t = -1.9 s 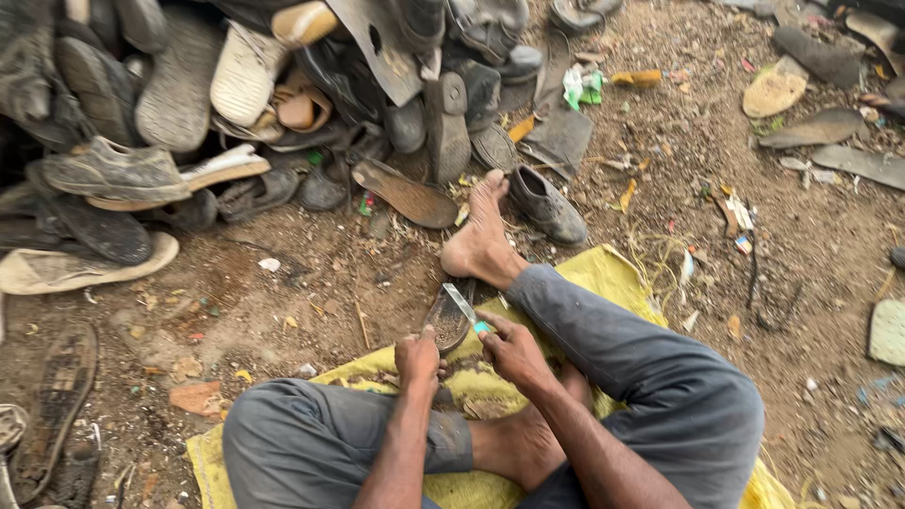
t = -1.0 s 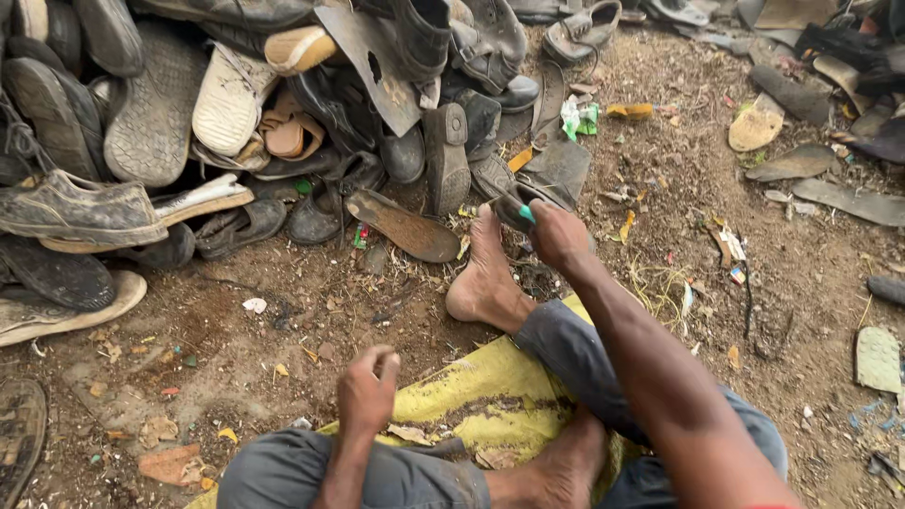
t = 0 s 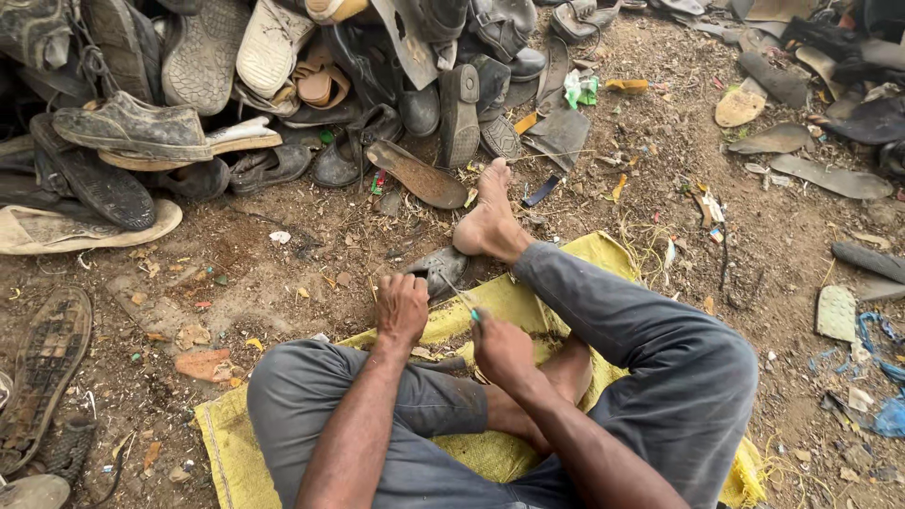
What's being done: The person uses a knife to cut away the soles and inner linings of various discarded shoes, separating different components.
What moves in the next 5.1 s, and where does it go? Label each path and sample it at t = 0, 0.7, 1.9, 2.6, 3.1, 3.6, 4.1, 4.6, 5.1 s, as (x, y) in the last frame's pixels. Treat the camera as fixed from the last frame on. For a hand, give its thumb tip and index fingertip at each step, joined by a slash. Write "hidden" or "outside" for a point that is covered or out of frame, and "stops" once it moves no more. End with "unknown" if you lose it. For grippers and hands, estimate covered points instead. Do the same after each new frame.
knife with teal handle: (468, 307) (456, 320) (447, 361) (488, 336) (484, 342) (474, 332) (485, 351) (497, 312) (474, 307)
dusty grey shoe: (433, 274) (438, 276) (446, 278) (471, 277) (470, 273) (478, 269) (482, 278) (443, 290) (439, 285)
left hand: (421, 283)/(419, 286) (418, 296)/(425, 300) (449, 303)/(446, 297) (490, 319)/(484, 310) (500, 308)/(492, 311) (497, 296)/(494, 299) (463, 303)/(480, 301) (482, 285)/(480, 289) (472, 280)/(471, 282)
right hand: (472, 321)/(477, 311) (463, 340)/(473, 343) (445, 374)/(445, 391) (486, 335)/(478, 353) (483, 353)/(476, 372) (466, 332)/(462, 355) (482, 359)/(475, 373) (492, 314)/(493, 334) (470, 311)/(469, 326)

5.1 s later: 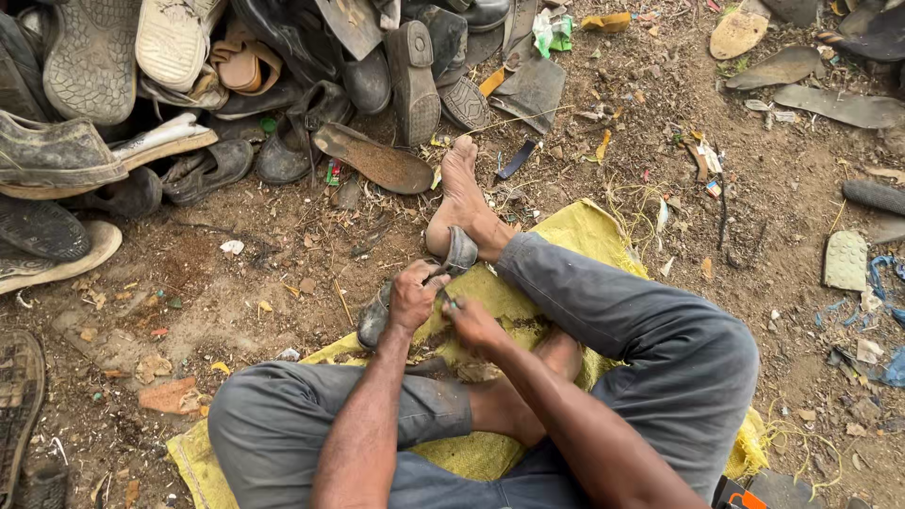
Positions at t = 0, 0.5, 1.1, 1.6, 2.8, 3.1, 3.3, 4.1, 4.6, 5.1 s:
knife with teal handle: (451, 301) (446, 315) (436, 313) (428, 344) (455, 343) (451, 366) (480, 338) hidden hidden (428, 327)
dusty grey shoe: (406, 290) (405, 276) (404, 266) (399, 270) (432, 281) (419, 293) (392, 301) (402, 295) (404, 301) (390, 324)
grey-brown detached sole: hidden hidden hidden hidden hidden hidden (433, 293) (435, 324) (429, 291) (432, 294)
left hand: (443, 277)/(443, 278) (430, 254)/(427, 263) (409, 256)/(410, 271) (379, 245)/(380, 237) (424, 264)/(429, 261) (410, 263)/(414, 274) (401, 301)/(358, 280) (406, 298)/(391, 310) (406, 312)/(394, 323) (392, 338)/(382, 338)
right hand: (447, 306)/(448, 322) (444, 324)/(453, 337) (433, 318)/(443, 323) (433, 348)/(441, 349) (446, 342)/(453, 340) (451, 377)/(455, 384) (485, 349)/(484, 342) (427, 295)/(411, 274) (425, 308)/(430, 308) (450, 345)/(445, 342)

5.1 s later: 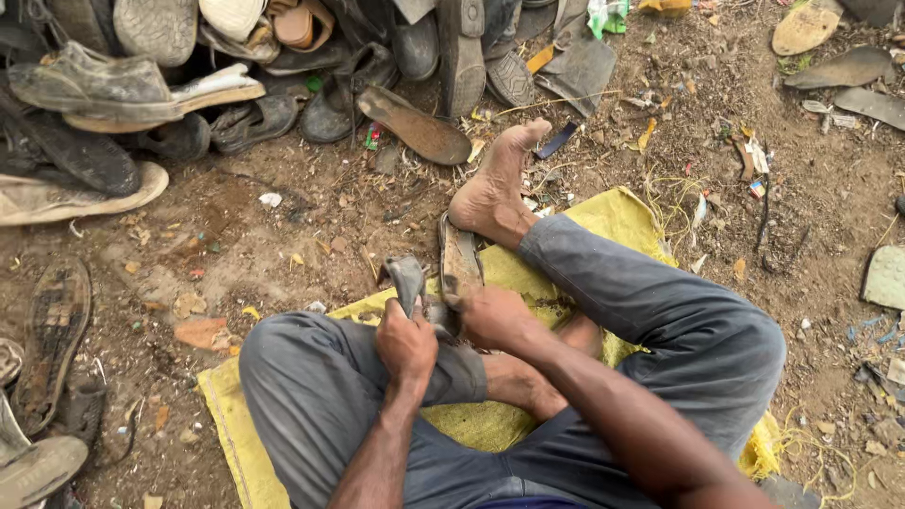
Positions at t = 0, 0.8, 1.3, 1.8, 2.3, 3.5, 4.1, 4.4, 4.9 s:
knife with teal handle: (452, 301) (513, 307) (504, 302) (487, 296) (469, 296) (468, 292) (458, 285) (466, 291) (451, 302)
dusty grey shoe: (416, 294) (452, 263) (453, 263) (441, 259) (312, 156) hidden hidden hidden hidden
grey-brown detached sole: (460, 269) hidden hidden hidden (441, 262) hidden hidden hidden hidden
long brown sole: (414, 126) (414, 126) (414, 126) (414, 126) (414, 126) (414, 126) (387, 94) (380, 114) (327, 114)
left hand: (417, 308)/(407, 307) (489, 310)/(446, 251) (486, 320)/(450, 259) (446, 289)/(426, 252) (360, 144)/(357, 157) (306, 229)/(311, 220) (376, 141)/(378, 138) (416, 136)/(364, 123) (339, 121)/(332, 130)
right hand: (473, 320)/(468, 318) (512, 317)/(503, 297) (503, 312)/(498, 297) (499, 304)/(482, 290) (485, 307)/(475, 291) (469, 261)/(469, 242) (451, 166)/(454, 150) stops

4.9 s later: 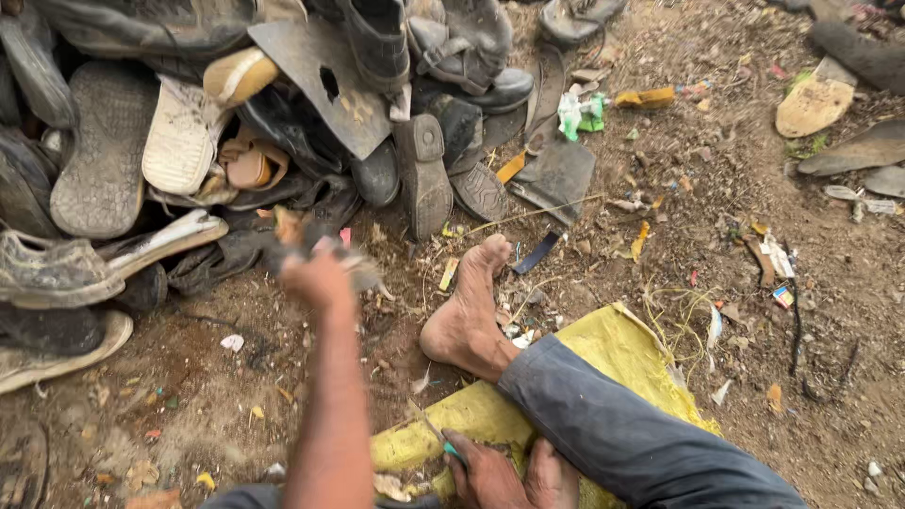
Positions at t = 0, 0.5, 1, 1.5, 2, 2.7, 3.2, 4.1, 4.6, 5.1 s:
knife with teal handle: (443, 440) (456, 440) (454, 431) (470, 443) (486, 402) (478, 414) (444, 393) (451, 397) (455, 418) (440, 428)
black heeled shoe: (423, 175) (423, 175) (339, 328) (389, 359) (400, 358) (427, 363) (427, 370) (433, 363) (434, 371) (435, 375)
left hand: (321, 248)/(316, 254) (436, 175)/(365, 185) (367, 355)/(326, 339) (373, 328)/(373, 306) (365, 326)/(360, 329) (409, 385)/(416, 389) (408, 397)/(416, 402) (419, 391)/(414, 396) (422, 396)/(413, 392) (423, 399)/(414, 396)
right hand: (436, 284)/(443, 263) (447, 271)/(457, 250) (462, 260)/(474, 242) (479, 264)/(498, 236) (492, 387)/(492, 366) (485, 433)/(484, 406) (455, 414)/(447, 390) (466, 424)/(454, 397) (461, 426)/(447, 407) (442, 446)/(438, 425)

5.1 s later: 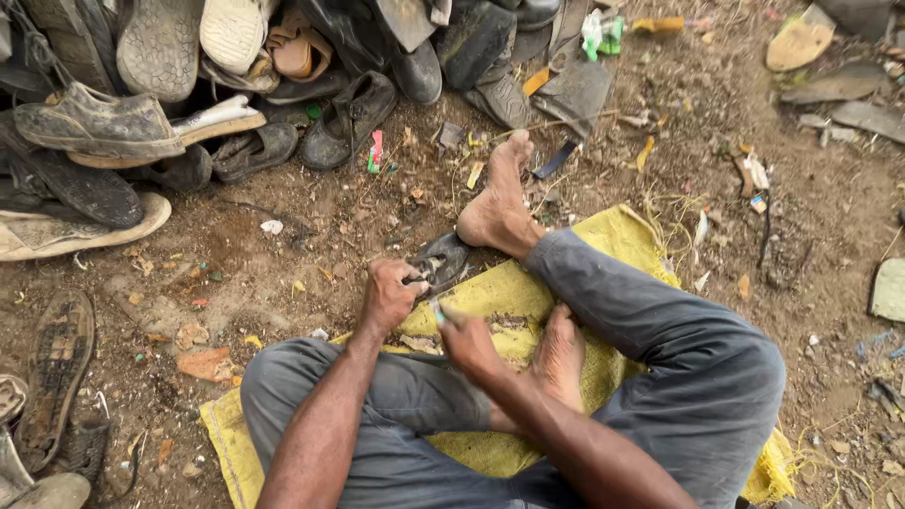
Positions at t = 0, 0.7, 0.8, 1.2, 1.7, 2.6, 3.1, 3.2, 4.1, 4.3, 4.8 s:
knife with teal handle: (438, 314) (427, 329) (430, 338) (485, 322) (495, 324) (473, 331) (463, 319) (463, 323) (490, 299) (479, 309) (466, 308)
black heeled shoe: (436, 266) (439, 265) (444, 270) (459, 256) (471, 260) (471, 276) (474, 277) (474, 274) (426, 272) stops
left hand: (424, 287)/(416, 285) (432, 288)/(425, 284) (438, 285)/(432, 283) (479, 277)/(469, 277) (495, 289)/(484, 290) (486, 276)/(485, 280) (472, 258)/(466, 266) (463, 259)/(469, 277) (481, 277)/(480, 276) (476, 263)/(473, 268) (460, 242)/(450, 248)
right hand: (441, 327)/(437, 313) (422, 341)/(423, 338) (434, 344)/(433, 340) (480, 324)/(475, 328) (497, 337)/(500, 346) (469, 329)/(468, 340) (453, 318)/(444, 336) (452, 321)/(444, 333) (485, 306)/(480, 323) (474, 319)/(477, 334) (460, 318)/(467, 330)

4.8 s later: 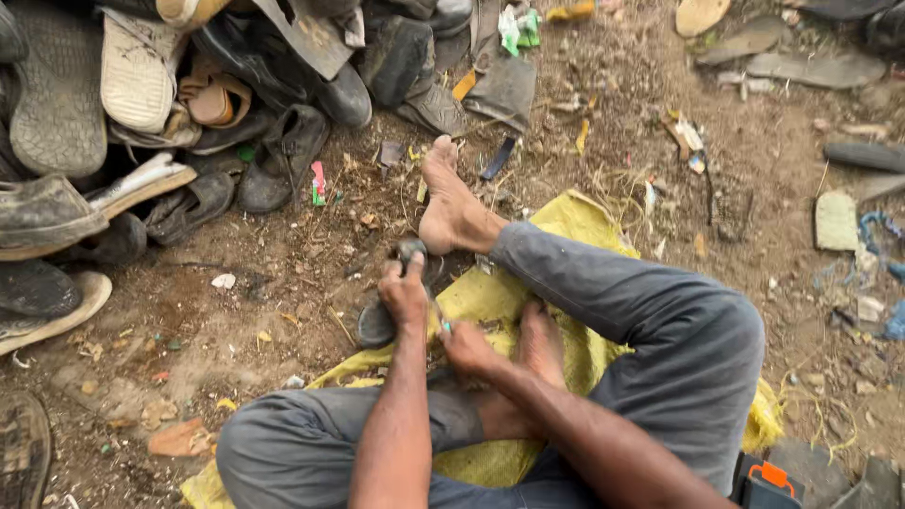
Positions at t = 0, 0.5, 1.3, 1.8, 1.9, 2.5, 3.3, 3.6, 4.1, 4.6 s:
knife with teal handle: (443, 321) (432, 312) (433, 318) (429, 352) (430, 345) (445, 354) (434, 295) (436, 309) (445, 338) (481, 367)
black heeled shoe: (390, 297) (393, 293) (403, 271) (405, 280) (408, 281) (427, 282) (382, 292) (383, 293) (346, 328) (340, 353)
left hand: (422, 258)/(414, 265) (394, 257)/(396, 257) (415, 319)/(400, 307) (414, 307)/(407, 306) (415, 309)/(409, 306) (425, 298)/(427, 295) (397, 317)/(386, 318) (394, 317)/(382, 318) (384, 350)/(368, 347) (378, 365)/(371, 379)
right hand: (439, 332)/(448, 342) (431, 321)/(439, 329) (432, 327)/(441, 337) (429, 355)/(437, 364) (432, 352)/(435, 366) (438, 359)/(443, 379) (442, 306)/(433, 295) (451, 330)/(440, 319) (460, 346)/(460, 350) (503, 378)/(484, 380)

